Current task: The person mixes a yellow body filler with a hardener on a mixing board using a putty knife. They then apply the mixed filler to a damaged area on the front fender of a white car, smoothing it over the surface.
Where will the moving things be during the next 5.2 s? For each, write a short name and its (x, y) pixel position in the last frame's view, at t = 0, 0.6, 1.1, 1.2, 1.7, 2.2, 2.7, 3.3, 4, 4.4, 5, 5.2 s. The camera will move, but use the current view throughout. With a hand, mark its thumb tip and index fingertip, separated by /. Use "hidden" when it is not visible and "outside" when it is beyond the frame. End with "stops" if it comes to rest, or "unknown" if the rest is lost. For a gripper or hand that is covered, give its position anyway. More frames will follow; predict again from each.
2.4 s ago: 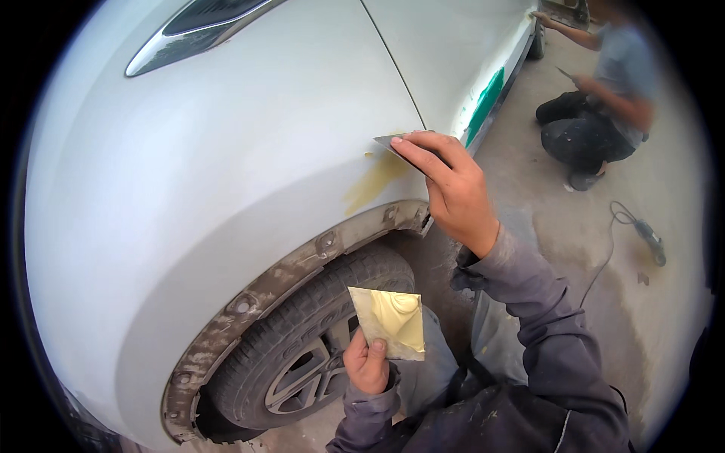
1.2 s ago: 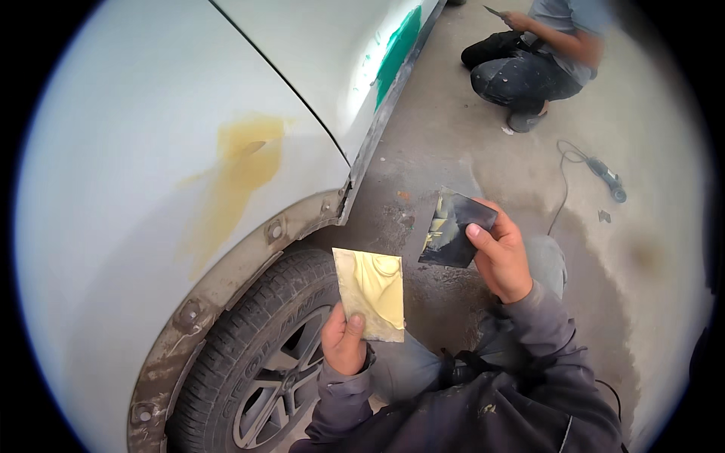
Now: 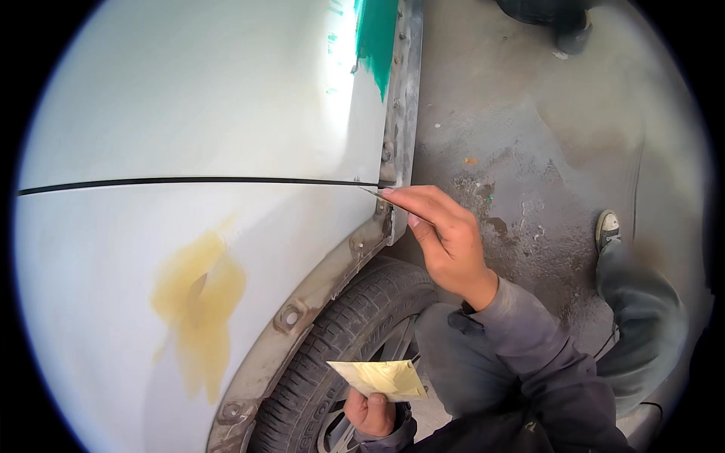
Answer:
mixing board with yellow filler: (382, 379) (382, 384) (386, 385) (386, 386) (388, 382) (388, 381) (383, 388) (384, 392) (427, 333) (403, 319) (383, 337) (411, 367)
dark metal putty knife: (397, 205) (369, 218) (376, 211) (374, 213) (367, 234) (374, 211) (369, 215) (376, 208) (492, 330) (455, 327) (477, 189) (451, 172)
left hand: (373, 394)/(368, 365) (371, 399)/(373, 377) (373, 400)/(375, 380) (373, 400)/(375, 380) (376, 397)/(375, 377) (372, 396)/(373, 376) (367, 402)/(371, 382) (367, 406)/(368, 384) (398, 360)/(414, 325) (389, 347)/(402, 323) (378, 358)/(380, 334) (398, 380)/(401, 354)
right hand: (421, 217)/(397, 195) (399, 234)/(370, 200) (406, 232)/(373, 196) (406, 231)/(372, 196) (396, 249)/(361, 215) (402, 231)/(367, 195) (398, 236)/(362, 202) (398, 232)/(366, 195) (497, 336)/(462, 315) (470, 355)/(429, 351) (493, 186)/(478, 153) (462, 161)/(450, 132)

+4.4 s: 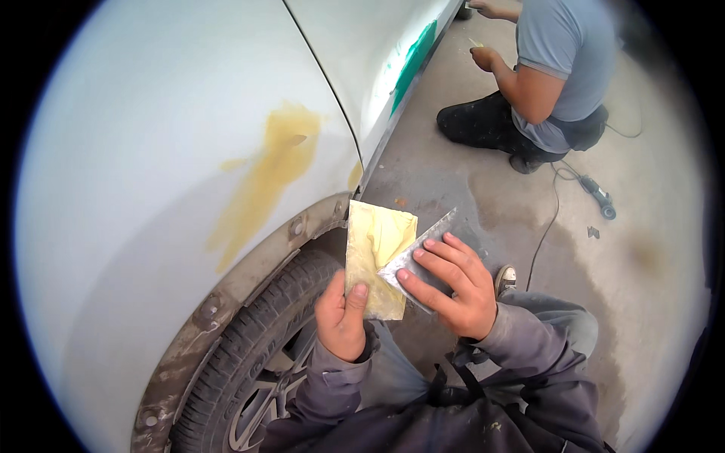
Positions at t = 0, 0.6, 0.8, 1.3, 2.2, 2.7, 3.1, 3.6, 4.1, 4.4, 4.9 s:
mixing board with yellow filler: (378, 259) (341, 288) (351, 332) (360, 352) (358, 356) (401, 284) (410, 247) (390, 257) (363, 283) (354, 318) (355, 326)
dark metal putty knife: (427, 259) (431, 197) (418, 181) (380, 161) (376, 166) (454, 189) (455, 209) (445, 208) (437, 199) (390, 168) (376, 188)
left hand: (364, 281)/(372, 268) (337, 305)/(337, 287) (342, 340)/(340, 321) (351, 365)/(347, 351) (353, 370)/(346, 361) (384, 298)/(382, 286) (389, 271)/(394, 252) (376, 280)/(382, 262) (354, 302)/(351, 280) (347, 333)/(341, 311) (344, 343)/(339, 322)
right hand: (431, 290)/(408, 274) (445, 196)/(438, 175) (429, 175)/(425, 157) (386, 182)/(381, 154) (377, 187)/(376, 156) (470, 196)/(458, 167) (466, 220)/(442, 202) (449, 243)/(428, 241) (444, 191)/(435, 175) (401, 177)/(393, 156) (376, 191)/(376, 163)

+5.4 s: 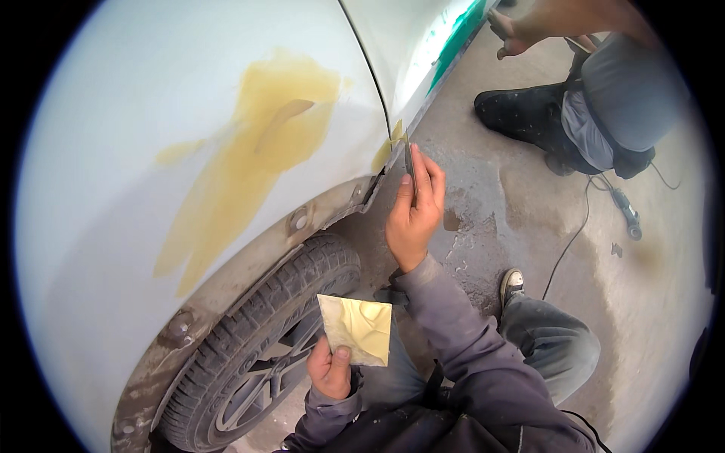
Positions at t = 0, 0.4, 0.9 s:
dark metal putty knife: (410, 166) (411, 163) (414, 148)

